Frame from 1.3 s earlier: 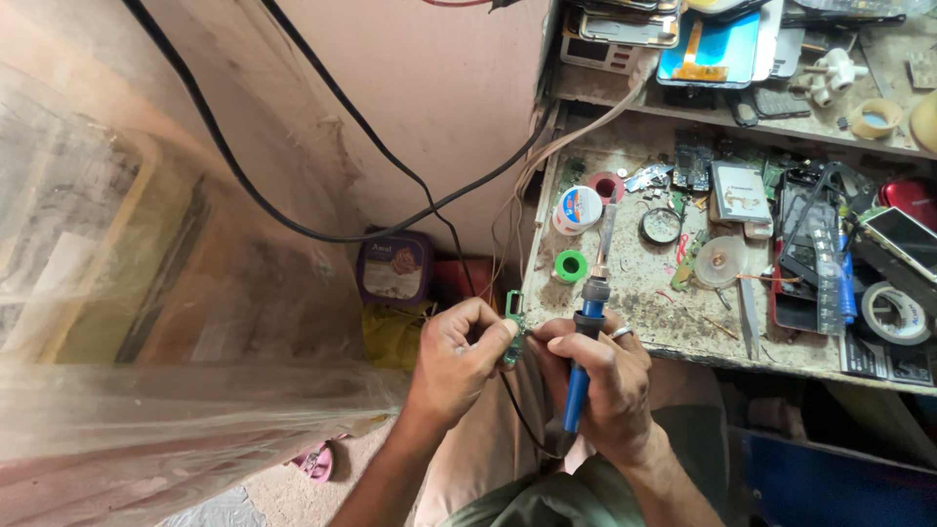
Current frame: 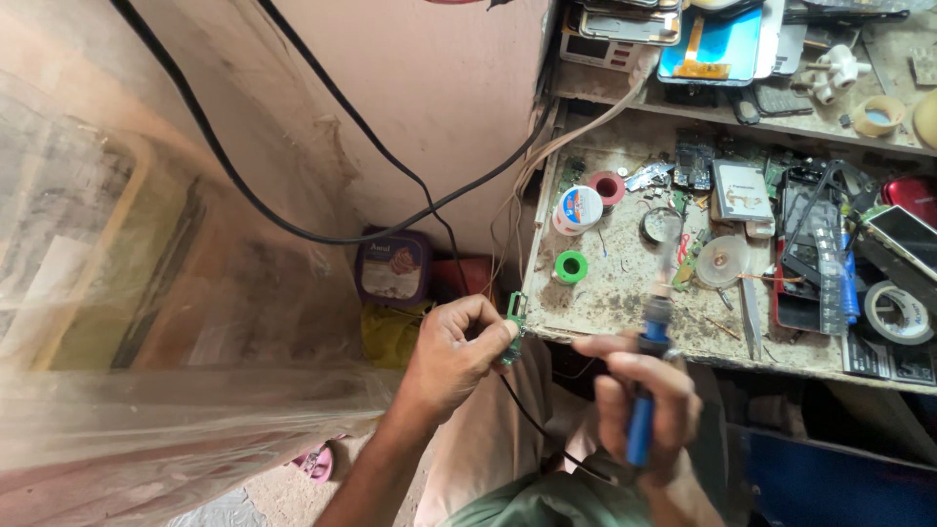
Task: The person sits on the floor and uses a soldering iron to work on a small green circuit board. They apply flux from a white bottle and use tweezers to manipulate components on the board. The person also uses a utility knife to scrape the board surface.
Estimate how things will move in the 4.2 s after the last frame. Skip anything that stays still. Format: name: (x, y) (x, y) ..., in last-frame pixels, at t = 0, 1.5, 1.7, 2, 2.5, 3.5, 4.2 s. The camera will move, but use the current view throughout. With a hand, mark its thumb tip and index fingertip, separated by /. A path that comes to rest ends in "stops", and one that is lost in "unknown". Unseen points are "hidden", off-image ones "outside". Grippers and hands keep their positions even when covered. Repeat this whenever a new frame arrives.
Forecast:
blue soldering iron: (654, 340) outside outside outside outside (842, 202) (883, 213)
orange utility knife: hidden outside outside outside outside (791, 226) (839, 233)
right hand: (599, 377)/(625, 362) outside outside outside outside (746, 224)/(775, 210) (814, 229)/(842, 212)

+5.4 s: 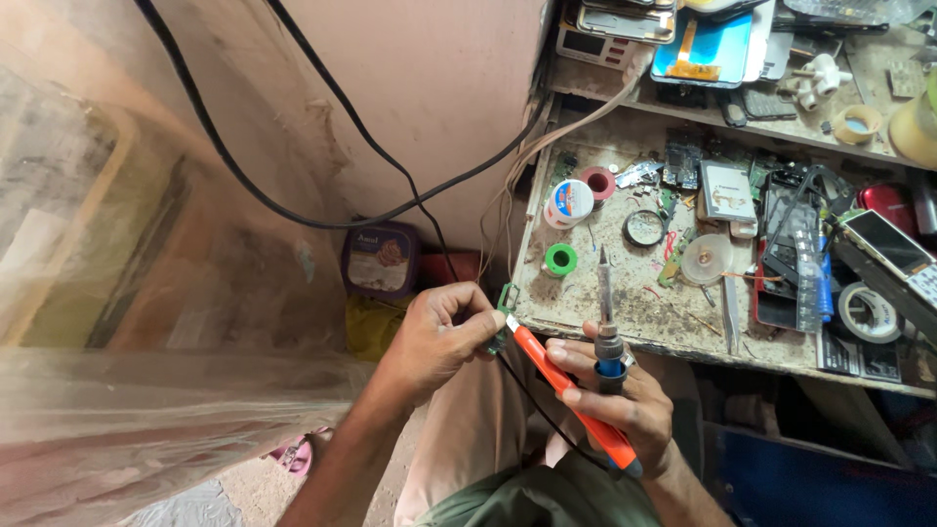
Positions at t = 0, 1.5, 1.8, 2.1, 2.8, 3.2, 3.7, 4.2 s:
blue soldering iron: (611, 366) (932, 265) (882, 224) (721, 325) (633, 245) (617, 235) (688, 338) (646, 340)
orange utility knife: (574, 395) (807, 255) (758, 240) (743, 255) stops
right hand: (560, 410)/(571, 395) (807, 298)/(885, 252) (777, 257)/(823, 225) (723, 343)/(728, 292) (580, 285)/(612, 258) (553, 280)/(598, 245) (687, 359)/(699, 314) (637, 351)/(657, 337)

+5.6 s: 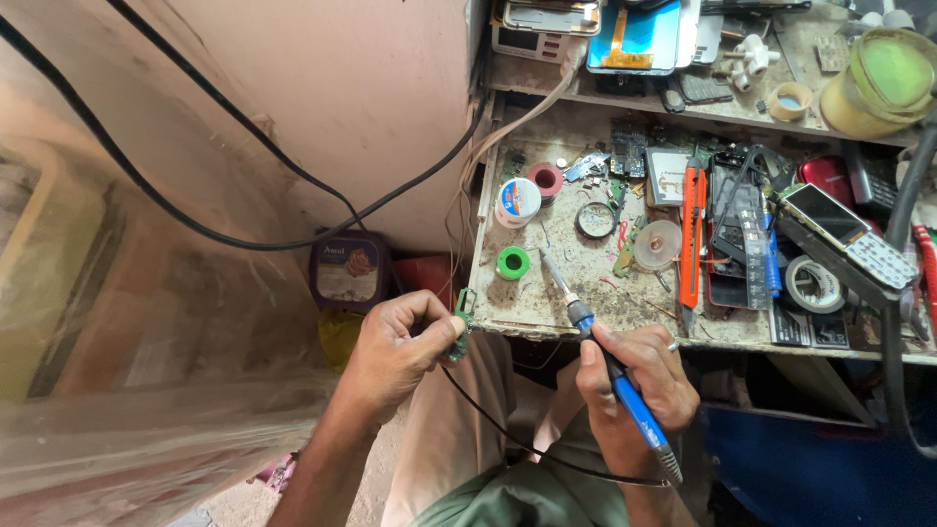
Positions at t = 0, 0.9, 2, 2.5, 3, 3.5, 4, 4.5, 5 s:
blue soldering iron: (591, 337) (578, 374) (567, 374) (577, 373) (571, 376) (587, 370) (592, 363) (587, 355) (585, 350)
right hand: (588, 340)/(599, 330) (589, 366)/(581, 360) (571, 371)/(571, 361) (584, 368)/(580, 358) (577, 372)/(577, 363) (609, 359)/(593, 357) (617, 344)/(594, 351) (613, 337)/(591, 342) (611, 334)/(587, 338)

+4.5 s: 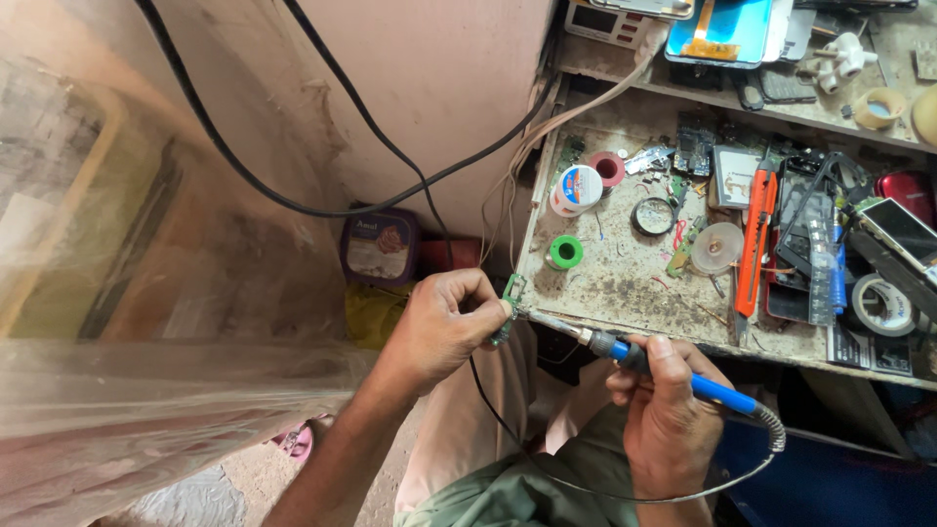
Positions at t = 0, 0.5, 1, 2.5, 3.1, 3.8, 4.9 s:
blue soldering iron: (634, 357) (632, 352) (677, 351) (619, 366) (627, 367) (624, 367) (871, 348)
right hand: (664, 342)/(638, 345) (662, 339)/(634, 340) (676, 364)/(675, 328) (613, 372)/(616, 353) (621, 373)/(623, 350) (618, 374)/(622, 354) (788, 340)/(808, 337)

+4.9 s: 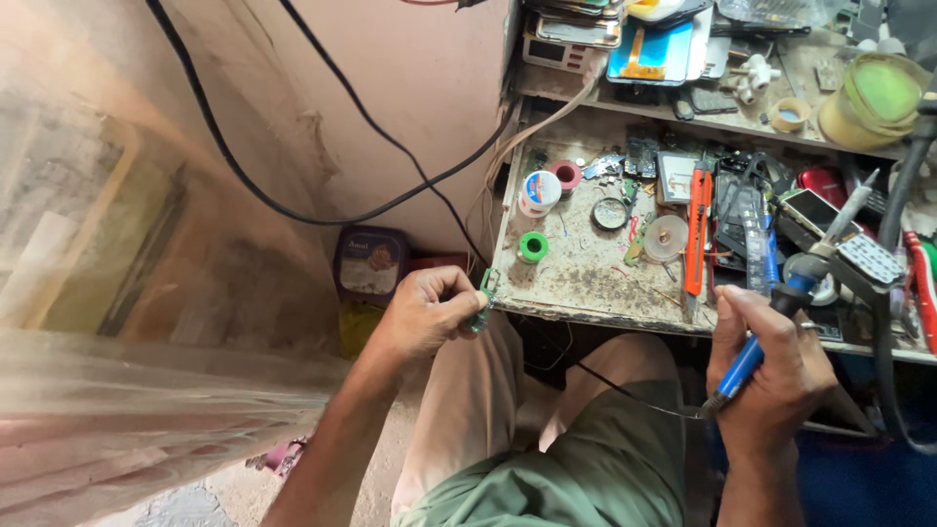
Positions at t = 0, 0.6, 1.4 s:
small green circuit board: (485, 299) (430, 310) (472, 381)
blue soldering iron: (788, 299) (796, 326) (586, 348)
left hand: (482, 296)/(474, 310) (418, 316)/(443, 329) (484, 375)/(491, 368)
right hand: (723, 300)/(737, 295) (732, 331)/(743, 331) (510, 393)/(544, 365)

